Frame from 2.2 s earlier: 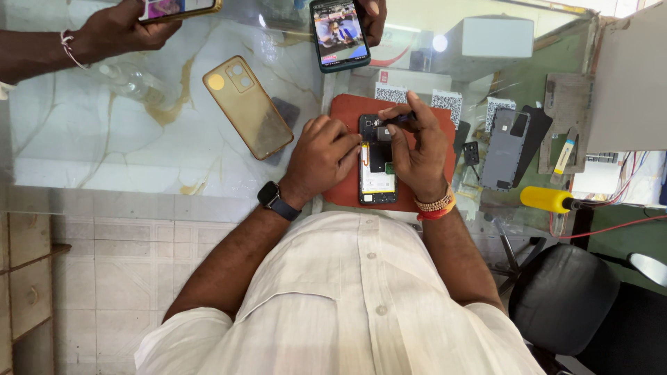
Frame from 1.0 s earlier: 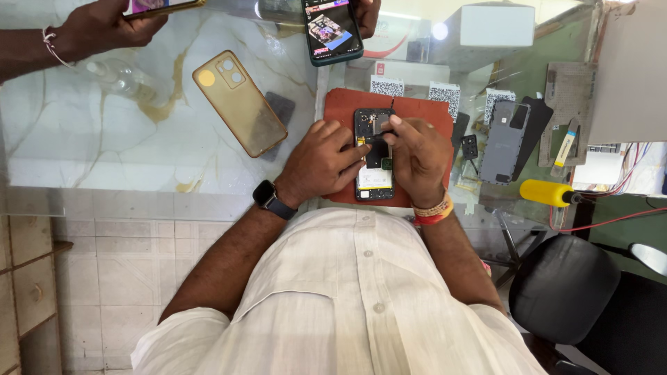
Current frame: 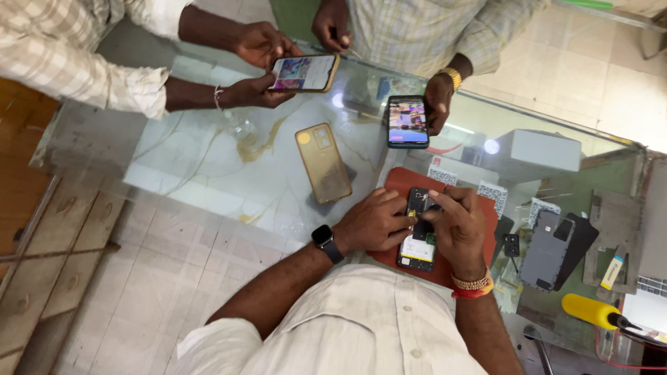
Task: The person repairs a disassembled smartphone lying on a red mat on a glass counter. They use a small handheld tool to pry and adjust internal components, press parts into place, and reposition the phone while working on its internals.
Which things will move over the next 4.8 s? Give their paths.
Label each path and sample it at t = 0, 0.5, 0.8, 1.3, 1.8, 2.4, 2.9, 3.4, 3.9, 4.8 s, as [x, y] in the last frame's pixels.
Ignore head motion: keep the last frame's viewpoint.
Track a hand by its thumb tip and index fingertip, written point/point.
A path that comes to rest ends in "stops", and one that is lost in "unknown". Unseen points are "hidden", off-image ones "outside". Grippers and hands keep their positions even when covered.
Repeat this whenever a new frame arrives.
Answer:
small dark screwdriver: [429, 208] [435, 207] [436, 206] [437, 205] [442, 205] [437, 208] [440, 207] [449, 202] [465, 206] [462, 215]
left hand: [408, 234]/[413, 223] [408, 232]/[413, 221] [409, 231]/[413, 221] [410, 232]/[411, 221] [409, 232]/[411, 223] [409, 233]/[411, 222] [409, 234]/[413, 222] [410, 228]/[416, 212] [407, 215]/[405, 209] [409, 221]/[419, 200]
right hand: [429, 209]/[434, 189] [438, 210]/[441, 188] [436, 212]/[441, 189] [440, 209]/[443, 188] [441, 209]/[453, 187] [434, 210]/[447, 191] [438, 212]/[450, 189] [444, 208]/[466, 183] [457, 209]/[486, 190] [453, 212]/[471, 203]

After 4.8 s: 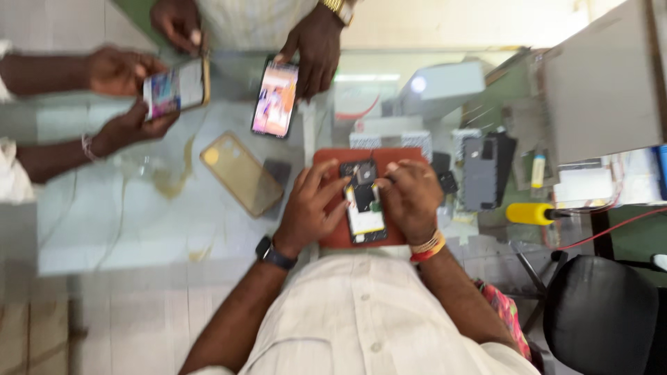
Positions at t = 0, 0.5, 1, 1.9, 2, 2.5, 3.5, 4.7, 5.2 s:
small dark screwdriver: [387, 180] hidden hidden hidden hidden [384, 185] [382, 180] [387, 172] [386, 166]
left hand: [345, 203]/[346, 178] [295, 228]/[344, 189] [214, 227]/[251, 200] [169, 359]/[354, 238] [177, 357]/[358, 240] outside/[184, 314] [368, 252]/[368, 205] [366, 246]/[365, 197] [320, 179]/[321, 168]
right hand: [379, 180]/[390, 167] [382, 185]/[378, 166] [394, 185]/[394, 158] [369, 190]/[373, 168] [369, 187]/[375, 165] [388, 183]/[388, 167] [381, 180]/[382, 161] [384, 177]/[391, 153] [377, 176]/[400, 145]

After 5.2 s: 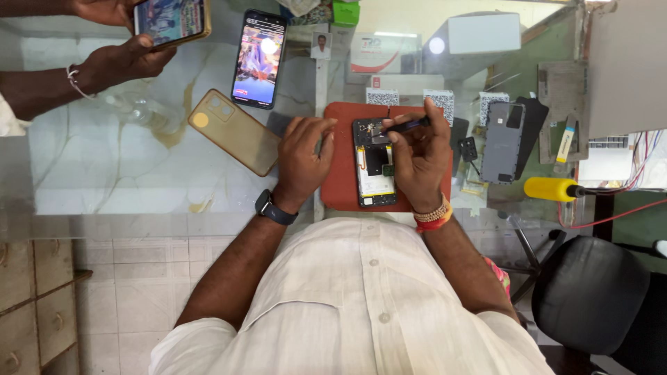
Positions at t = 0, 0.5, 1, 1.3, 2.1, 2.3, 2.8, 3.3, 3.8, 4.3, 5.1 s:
small dark screwdriver: [406, 125] [374, 121] [422, 120] [416, 118] [404, 113] [404, 113] [402, 112] [405, 114] stops
left hand: [332, 135]/[333, 121] [343, 139]/[344, 116] [349, 145]/[346, 120] [352, 152]/[353, 125] [356, 156]/[357, 127] [356, 156]/[357, 127] [355, 156]/[356, 127] [367, 142]/[366, 133] [376, 126]/[372, 129] [380, 125]/[375, 128] [345, 123]/[343, 120]
right hand: [395, 135]/[425, 101] [363, 130]/[387, 93] [414, 122]/[442, 94] [407, 120]/[430, 93] [398, 120]/[403, 90] [399, 120]/[407, 90] [407, 108]/[403, 87] [404, 114]/[405, 90] [401, 119]/[410, 90] [398, 118]/[410, 89] [406, 119]/[421, 86]

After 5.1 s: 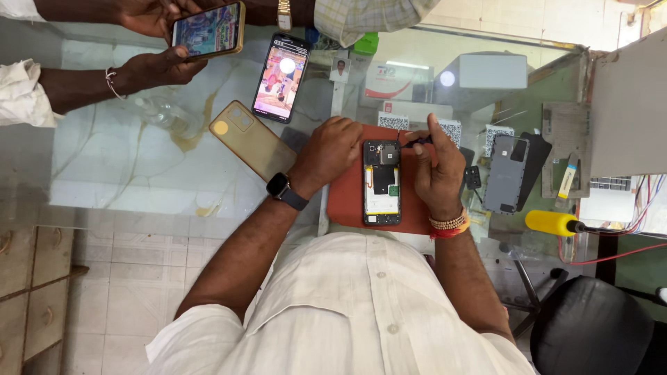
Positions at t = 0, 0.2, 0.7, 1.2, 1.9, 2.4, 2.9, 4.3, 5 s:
disassembled smartphone: [381, 182] [381, 182] [381, 182] [381, 182] [381, 182] [381, 182] [381, 182] [381, 178] [434, 181]
small dark screwdriver: [417, 142] [412, 145] [415, 140] [416, 139] [418, 137] [427, 137] [435, 137] hidden hidden
left hand: [356, 142]/[355, 139] [352, 148]/[354, 144] [335, 146]/[301, 89] [345, 172]/[339, 142] [372, 206]/[379, 176] [365, 145]/[362, 139] [366, 140]/[364, 143] [347, 192]/[352, 147] [360, 192]/[359, 137]
right hand: [415, 143]/[431, 113] [402, 148]/[418, 123] [417, 142]/[421, 116] [409, 139]/[421, 115] [412, 145]/[427, 116] [419, 142]/[445, 116] [427, 142]/[459, 117] [361, 200]/[404, 172] [427, 199]/[441, 196]

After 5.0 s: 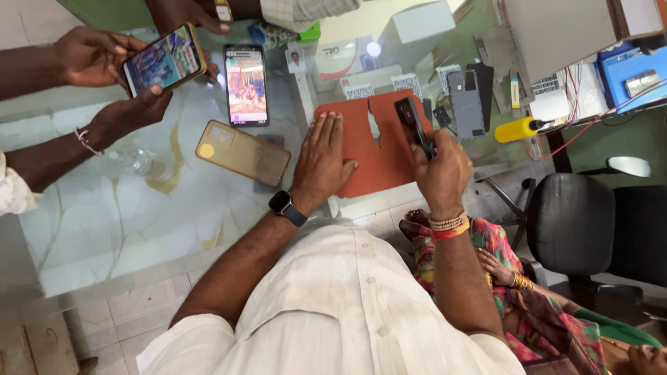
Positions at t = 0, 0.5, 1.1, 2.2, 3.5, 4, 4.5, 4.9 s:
disassembled smartphone: [415, 129] [412, 127] [419, 115] [460, 145] [428, 147] [426, 148] [424, 148] [409, 140]
small dark screwdriver: hidden [412, 159] hidden [499, 158] [463, 156] [460, 155] [460, 154] [448, 139]
left hand: [355, 164]/[337, 114] [369, 158]/[341, 104] [369, 158]/[340, 102] [405, 130]/[412, 119] [399, 99]/[409, 87] [409, 109]/[414, 104] [391, 105]/[403, 87] [343, 110]/[354, 99]
right hand: [416, 145]/[428, 137] [425, 151]/[416, 127] [427, 146]/[422, 116] [462, 152]/[467, 141] [431, 151]/[433, 143] [430, 152]/[431, 142] [428, 154]/[429, 144] [416, 145]/[418, 129]

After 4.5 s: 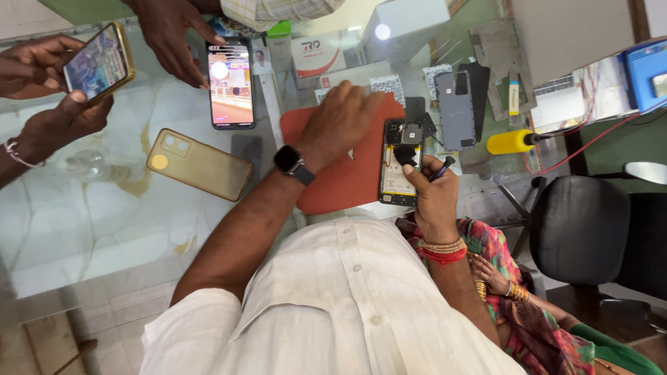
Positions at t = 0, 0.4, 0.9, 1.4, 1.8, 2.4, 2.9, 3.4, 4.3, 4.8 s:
disassembled smartphone: [401, 161] [384, 153] [372, 151] [370, 144] [351, 168] [349, 169] [349, 170] [353, 171] [373, 133] [371, 144]
small dark screwdriver: [441, 170] [427, 154] [405, 150] hidden hidden hidden hidden hidden hidden hidden
left hand: [363, 114]/[376, 95] [305, 121]/[317, 109] [305, 132]/[313, 110] [306, 130]/[315, 110] [324, 154]/[319, 149] [318, 149]/[317, 150] [322, 152]/[322, 153] [322, 155]/[323, 152] [303, 143]/[308, 127] [318, 158]/[318, 147]
right hand: [405, 168]/[408, 156] [391, 159]/[395, 141] [383, 155]/[397, 134] [360, 171]/[392, 142] [365, 192]/[364, 145] [365, 191]/[356, 145] [365, 191]/[356, 144] [363, 193]/[354, 145] [365, 159]/[394, 129] [363, 170]/[399, 137]

